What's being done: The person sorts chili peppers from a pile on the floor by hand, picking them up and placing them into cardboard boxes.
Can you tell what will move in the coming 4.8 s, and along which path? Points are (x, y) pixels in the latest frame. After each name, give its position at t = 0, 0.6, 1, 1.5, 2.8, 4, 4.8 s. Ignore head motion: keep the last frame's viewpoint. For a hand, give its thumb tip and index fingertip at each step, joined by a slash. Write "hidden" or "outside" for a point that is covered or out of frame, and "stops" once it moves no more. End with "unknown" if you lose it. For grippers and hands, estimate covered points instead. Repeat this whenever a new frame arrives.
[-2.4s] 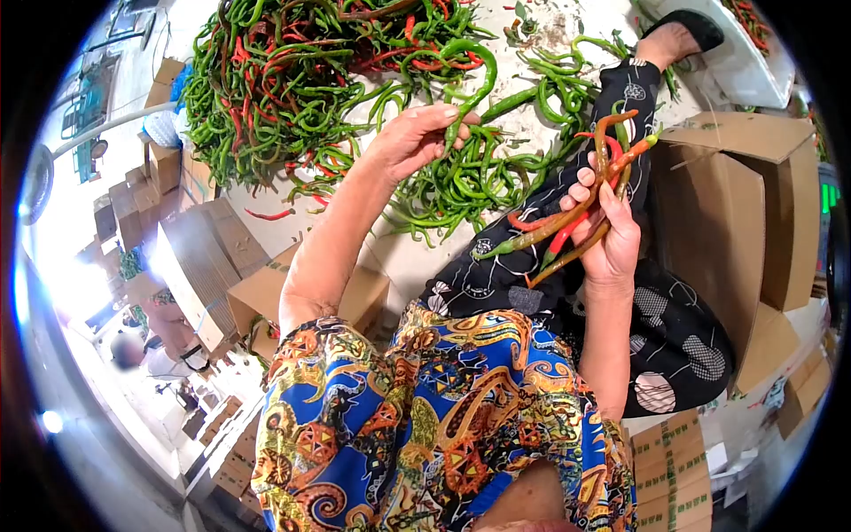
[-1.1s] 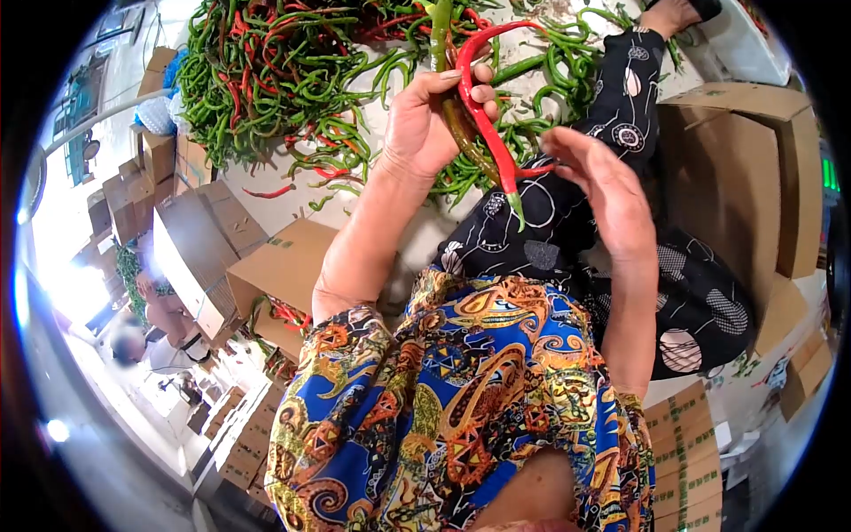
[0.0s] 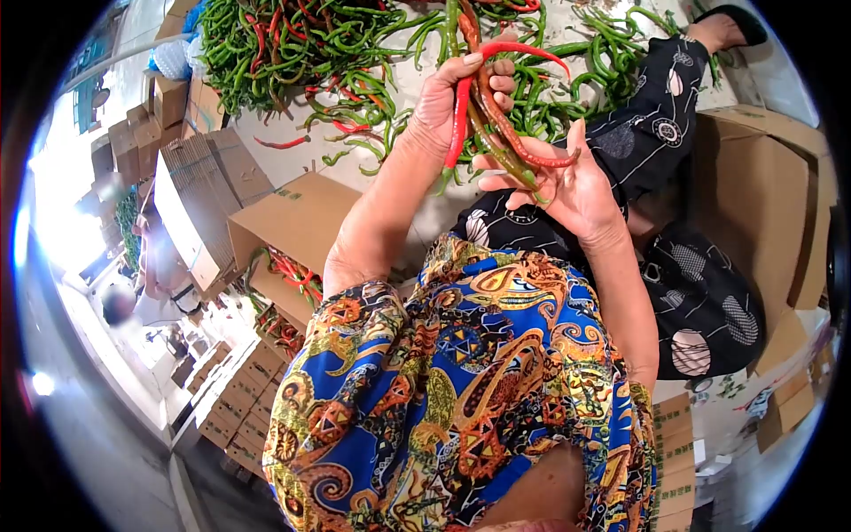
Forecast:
bunch of red and brownish chili peppers: (476, 96) (335, 139) (358, 143) (371, 143) (313, 238) hidden hidden
long reddish-brown chili pepper: (497, 117) (353, 176) (383, 196) (417, 167) (475, 147) hidden hidden
left hand: (475, 57)/(514, 44) (315, 112)/(335, 85) (349, 112)/(349, 110) (370, 141)/(380, 104) (302, 250)/(284, 263) (612, 54)/(608, 49) (612, 22)/(624, 5)
right hand: (580, 115)/(490, 136) (478, 156)/(439, 175) (459, 224)/(439, 204) (461, 179)/(453, 173) (534, 143)/(523, 146) (659, 190)/(653, 187) (634, 175)/(624, 171)

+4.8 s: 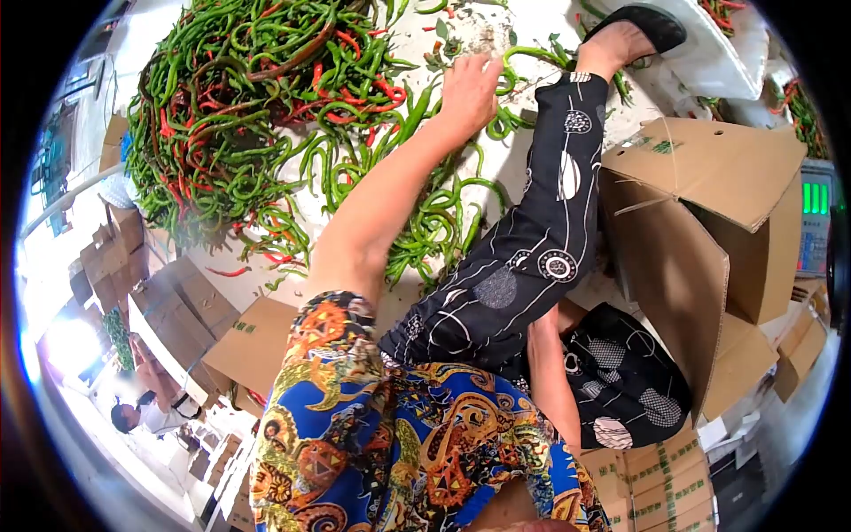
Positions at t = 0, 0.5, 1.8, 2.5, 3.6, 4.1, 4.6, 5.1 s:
bunch of green chili peppers: hidden hidden hidden (466, 130) (480, 126) (361, 245) (463, 322) (505, 318)
left hand: (490, 90)/(499, 63) (379, 109)/(388, 93) (427, 137)/(410, 116) (458, 137)/(463, 116) (495, 141)/(475, 121) (334, 194)/(396, 170) (459, 297)/(493, 273) (516, 288)/(531, 283)
right hand: (547, 261)/(539, 252) (539, 258)/(531, 249) (548, 257)/(539, 247) (545, 259)/(535, 249) (541, 255)/(532, 245) (607, 311)/(614, 292) (520, 328)/(522, 284) (517, 329)/(543, 294)

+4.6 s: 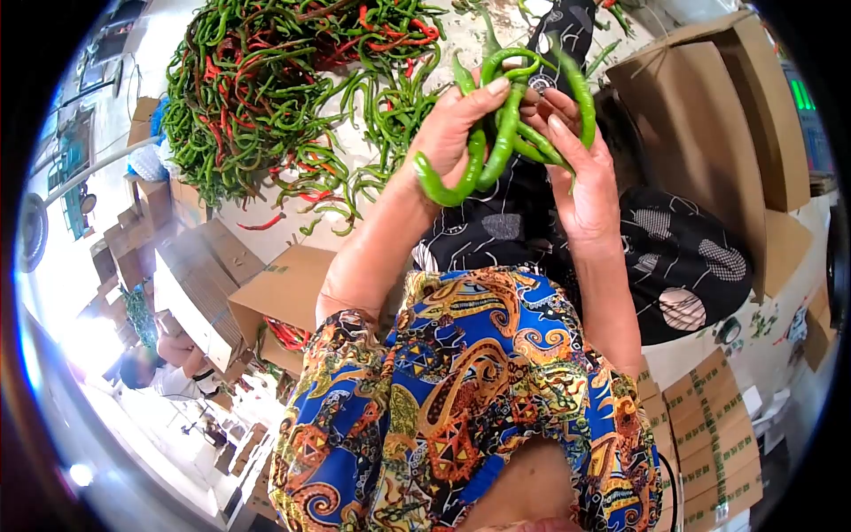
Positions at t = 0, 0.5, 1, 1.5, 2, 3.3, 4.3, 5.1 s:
bunch of green chili peppers: (503, 126) (543, 149) (619, 162) (637, 167) (639, 162) hidden hidden hidden
left hand: (495, 79)/(522, 77) (548, 111)/(561, 112) (597, 117)/(607, 104) (612, 167)/(621, 140) (595, 205)/(624, 194) (528, 56)/(522, 44) (420, 137)/(389, 112) (387, 129)/(359, 116)
right hand: (556, 121)/(550, 95) (556, 152)/(575, 128) (615, 175)/(596, 146) (638, 192)/(613, 154) (634, 179)/(612, 147) (633, 146)/(629, 132) (577, 163)/(578, 160) (576, 164)/(579, 162)

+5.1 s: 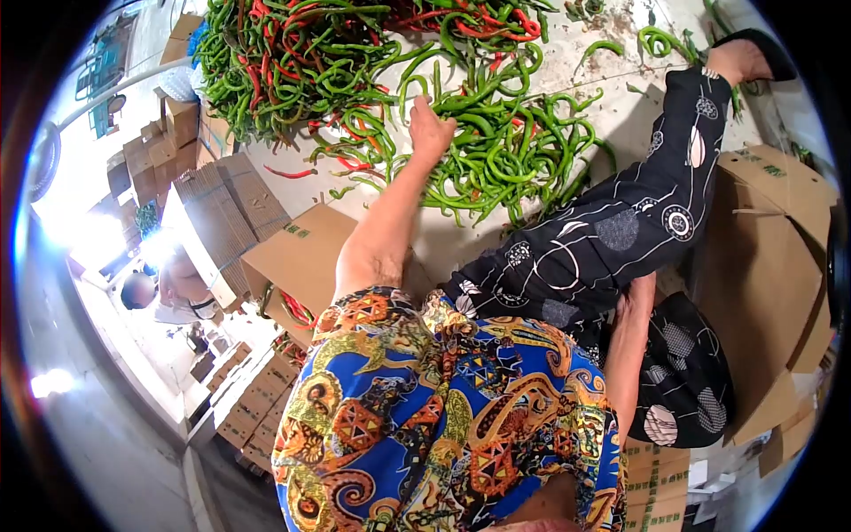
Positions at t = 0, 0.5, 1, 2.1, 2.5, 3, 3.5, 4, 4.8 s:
bunch of green chili peppers: (445, 120) (435, 137) (420, 147) (575, 243) (596, 261) (619, 252) (609, 254) (626, 261) (673, 279)
left hand: (453, 121)/(425, 98) (430, 138)/(435, 125) (422, 125)/(428, 136) (583, 238)/(599, 207) (605, 242)/(619, 214) (647, 250)/(654, 230) (634, 231)/(652, 222) (652, 238)/(668, 210) (634, 225)/(643, 187)
right hand: (635, 242)/(636, 232) (639, 237)/(636, 226) (685, 271)/(686, 259) (651, 266)/(646, 219) (686, 290)/(689, 242) (717, 308)/(732, 279) (689, 288)/(697, 266) (622, 284)/(644, 246) (677, 297)/(688, 263)

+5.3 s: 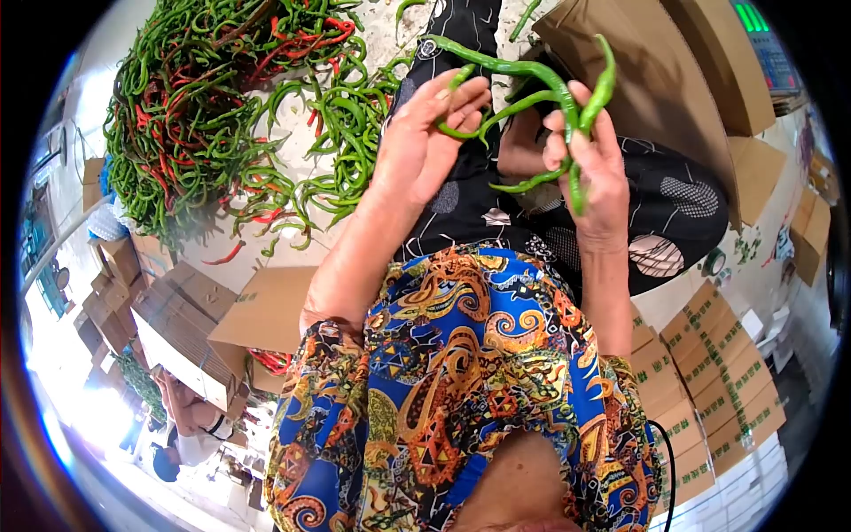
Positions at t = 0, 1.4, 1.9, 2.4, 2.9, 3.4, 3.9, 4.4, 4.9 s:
left hand: (443, 89)/(462, 74) (362, 204)/(335, 179) (350, 156)/(337, 129) (343, 147)/(348, 114) (304, 124)/(294, 118) (340, 140)/(312, 125) (341, 164)/(320, 146) (330, 165)/(316, 160) (326, 165)/(317, 153)
right hand: (577, 137)/(571, 89) (713, 138)/(705, 112) (580, 122)/(575, 105) (526, 123)/(517, 107) (506, 112)/(498, 101) (497, 122)/(487, 111) (494, 110)/(482, 101) (490, 117)/(476, 109) (486, 128)/(470, 118)

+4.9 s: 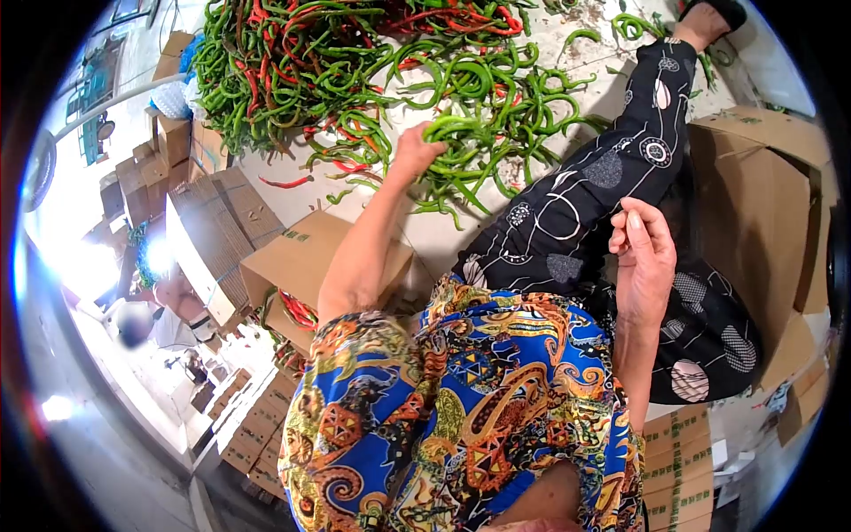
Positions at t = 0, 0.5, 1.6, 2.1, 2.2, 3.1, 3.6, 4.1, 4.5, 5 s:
bunch of green chili peppers: (449, 133) (398, 112) (460, 136) (473, 127) (469, 128) (611, 191) (620, 190) (629, 198) (703, 232) (669, 188)
small bunch of curly green chili peppers: hidden hidden (525, 159) (630, 208) (665, 207) (718, 226) (769, 270) (799, 318) (757, 284) (735, 279)
left hand: (444, 147)/(437, 130) (393, 96)/(399, 82) (459, 89)/(494, 89) (487, 108)/(493, 92) (488, 102)/(491, 88) (644, 174)/(657, 178) (644, 158)/(664, 177) (651, 178)/(665, 183) (739, 248)/(743, 222) (709, 170)/(703, 163)
right hand: (635, 217)/(626, 200) (592, 206)/(580, 195) (492, 188)/(504, 144) (667, 173)/(630, 192) (709, 184)/(686, 194) (726, 218)/(712, 187) (787, 281)/(787, 243) (800, 340)/(811, 297) (760, 284)/(752, 253) (735, 290)/(727, 231)

